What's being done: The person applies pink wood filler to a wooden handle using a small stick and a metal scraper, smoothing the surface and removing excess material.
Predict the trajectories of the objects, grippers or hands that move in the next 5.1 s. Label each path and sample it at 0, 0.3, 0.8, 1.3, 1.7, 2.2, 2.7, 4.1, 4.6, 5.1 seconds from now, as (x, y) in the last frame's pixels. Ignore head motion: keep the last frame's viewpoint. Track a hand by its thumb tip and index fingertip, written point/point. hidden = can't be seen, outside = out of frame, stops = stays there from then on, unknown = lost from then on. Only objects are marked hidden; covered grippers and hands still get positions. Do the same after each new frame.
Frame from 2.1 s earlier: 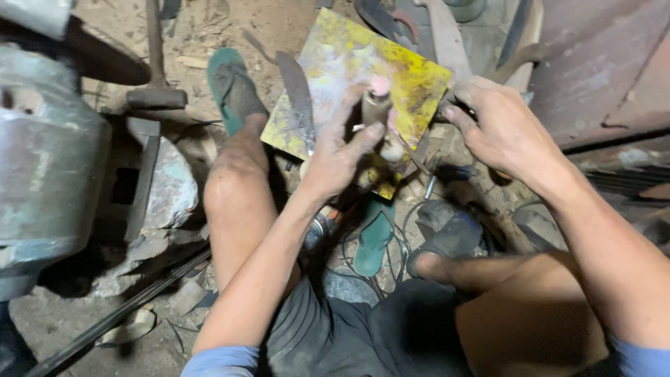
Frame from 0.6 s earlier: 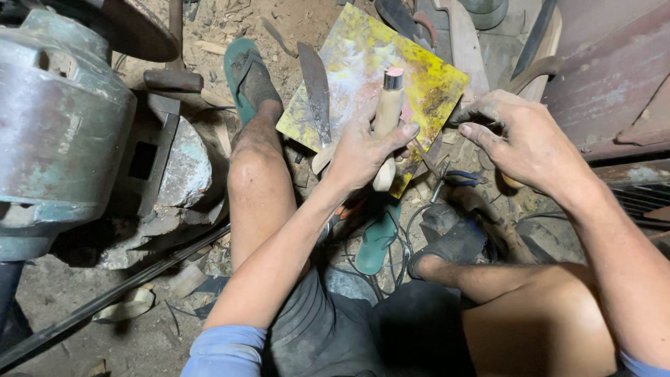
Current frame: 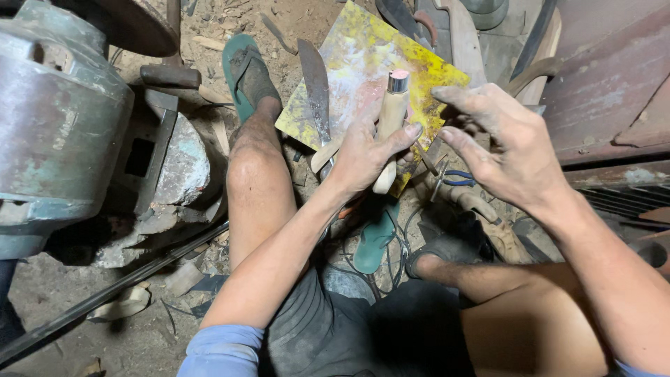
left hand: (415, 130)/(411, 109) (418, 136)/(414, 108) (416, 139)/(412, 97) (411, 125)/(404, 96) (410, 124)/(402, 88) (415, 129)/(392, 109) (411, 127)/(408, 92) (410, 126)/(394, 96) stops
right hand: (445, 135)/(442, 95) (430, 136)/(424, 85) (423, 139)/(423, 89) (446, 122)/(479, 37) (467, 120)/(464, 87) (461, 129)/(461, 101) (461, 134)/(460, 105) (433, 149)/(439, 78) (476, 128)/(424, 91) (476, 126)/(426, 97)

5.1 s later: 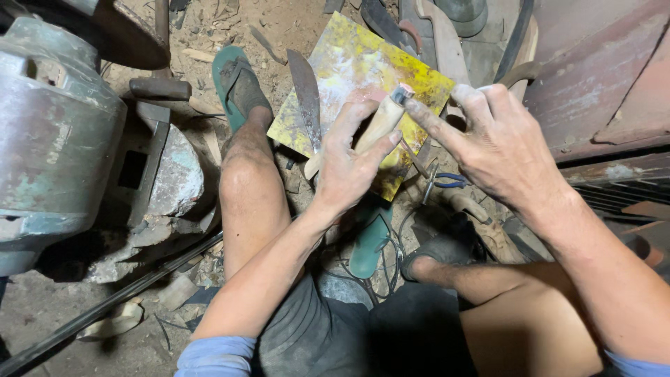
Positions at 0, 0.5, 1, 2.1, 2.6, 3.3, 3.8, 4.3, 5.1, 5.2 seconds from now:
wooden handle with metal ferrule: (377, 130) (383, 125) (363, 115) (358, 108) (357, 116) (383, 127) (388, 132) (389, 139) (400, 141) (401, 144)
left hand: (395, 135)/(382, 108) (396, 138)/(384, 106) (374, 125)/(365, 88) (363, 119)/(357, 87) (373, 125)/(363, 99) (392, 144)/(381, 109) (397, 149)/(389, 117) (407, 152)/(398, 121) (417, 157)/(411, 124) (421, 160)/(413, 127)
right hand: (459, 129)/(410, 104) (442, 147)/(444, 90) (451, 143)/(448, 110) (385, 168)/(388, 143) (424, 116)/(419, 102) (426, 146)/(418, 102) (441, 143)/(413, 106) (451, 152)/(425, 123) (436, 159)/(425, 119) (438, 164)/(429, 123)

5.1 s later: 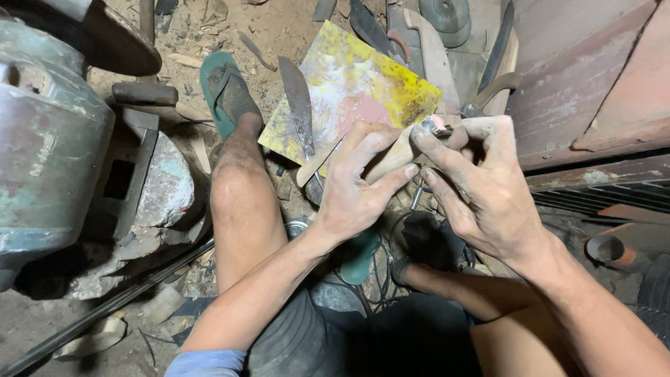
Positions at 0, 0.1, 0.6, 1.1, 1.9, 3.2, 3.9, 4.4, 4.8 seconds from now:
wooden handle with metal ferrule: (395, 156) (395, 159) (396, 153) (392, 157) (329, 123) (364, 143) (378, 157) (366, 163) (375, 160)
left hand: (412, 172)/(405, 139) (416, 175)/(408, 142) (408, 173)/(408, 142) (408, 173)/(404, 143) (331, 134)/(324, 106) (363, 140)/(368, 117) (381, 155)/(392, 138) (366, 148)/(382, 138) (380, 157)/(392, 144)
right hand: (430, 174)/(420, 136) (432, 178)/(423, 140) (458, 176)/(451, 137) (429, 184)/(418, 144) (380, 169)/(382, 145) (439, 144)/(431, 126) (445, 167)/(414, 129) (442, 164)/(414, 130) (438, 172)/(402, 135)

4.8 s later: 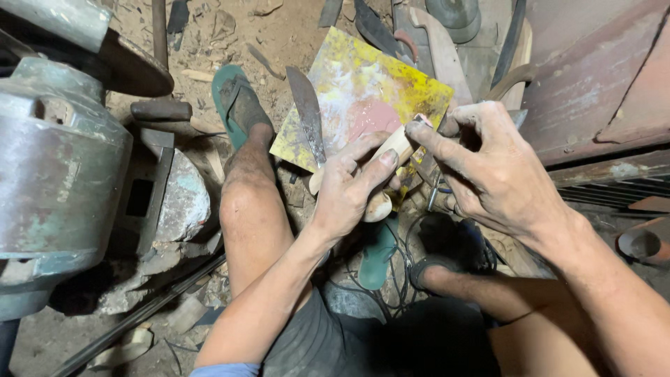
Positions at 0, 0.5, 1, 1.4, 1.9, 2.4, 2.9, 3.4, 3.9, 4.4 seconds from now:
wooden handle with metal ferrule: (387, 160) (394, 168) (395, 163) (396, 177) (401, 193) (392, 180) (399, 177) (392, 172) (405, 183) (394, 168)
left hand: (392, 158)/(404, 143) (397, 159)/(410, 147) (404, 163)/(406, 145) (395, 157)/(414, 147) (382, 165)/(419, 158) (374, 165)/(398, 142) (387, 171)/(396, 137) (378, 165)/(384, 132) (391, 165)/(410, 141) (409, 174)/(397, 153)
right hand: (453, 169)/(414, 134) (474, 170)/(434, 146) (455, 168)/(424, 130) (473, 179)/(432, 147) (486, 159)/(465, 129) (457, 210)/(436, 131) (407, 224)/(422, 141) (411, 242)/(413, 164) (430, 206)/(430, 140) (412, 214)/(417, 152)

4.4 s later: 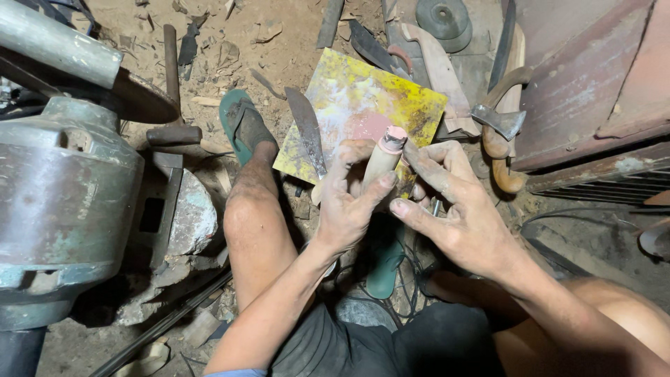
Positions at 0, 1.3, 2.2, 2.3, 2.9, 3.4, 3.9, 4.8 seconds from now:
wooden handle with metal ferrule: (379, 171) (391, 176) (367, 169) (355, 163) (345, 148) (375, 156) (386, 159) (344, 150)
left hand: (393, 176)/(382, 156) (396, 181)/(392, 148) (375, 167)/(368, 154) (360, 160)/(352, 150) (351, 145)/(343, 137) (378, 166)/(377, 139) (386, 178)/(381, 142) (357, 156)/(349, 125)
right hand: (397, 212)/(397, 154) (410, 202)/(406, 152) (439, 136)/(447, 107) (429, 144)/(429, 119) (410, 153)/(408, 130) (418, 166)/(418, 160) (486, 167)/(474, 146) (424, 180)/(425, 165)

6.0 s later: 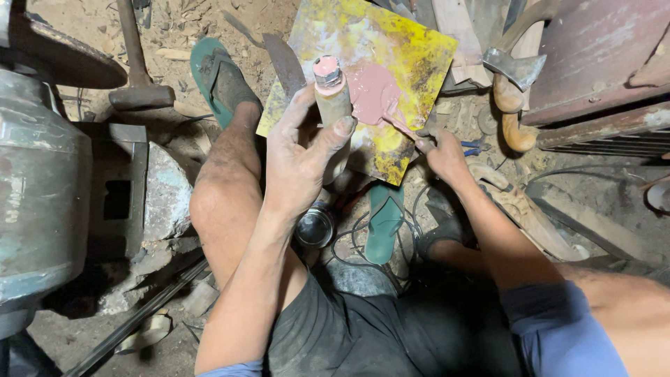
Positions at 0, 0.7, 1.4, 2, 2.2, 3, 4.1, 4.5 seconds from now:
wooden handle with metal ferrule: (335, 117) (351, 114) (391, 131) (391, 133) (390, 133) (391, 130) (354, 109) (311, 97)
small thin applicator stick: (408, 132) (451, 89) (450, 101) (457, 94) (455, 92) (453, 97) (435, 83) (400, 131)
left hand: (350, 124)/(339, 85) (361, 123)/(348, 92) (401, 139)/(386, 105) (401, 142)/(387, 110) (401, 141)/(385, 108) (402, 140)/(384, 112) (361, 119)/(349, 91) (311, 109)/(299, 69)
right hand: (418, 142)/(420, 132) (462, 112)/(464, 96) (482, 119)/(476, 107) (507, 108)/(501, 83) (509, 105)/(502, 78) (517, 116)/(513, 86) (448, 98)/(462, 89) (404, 141)/(414, 126)

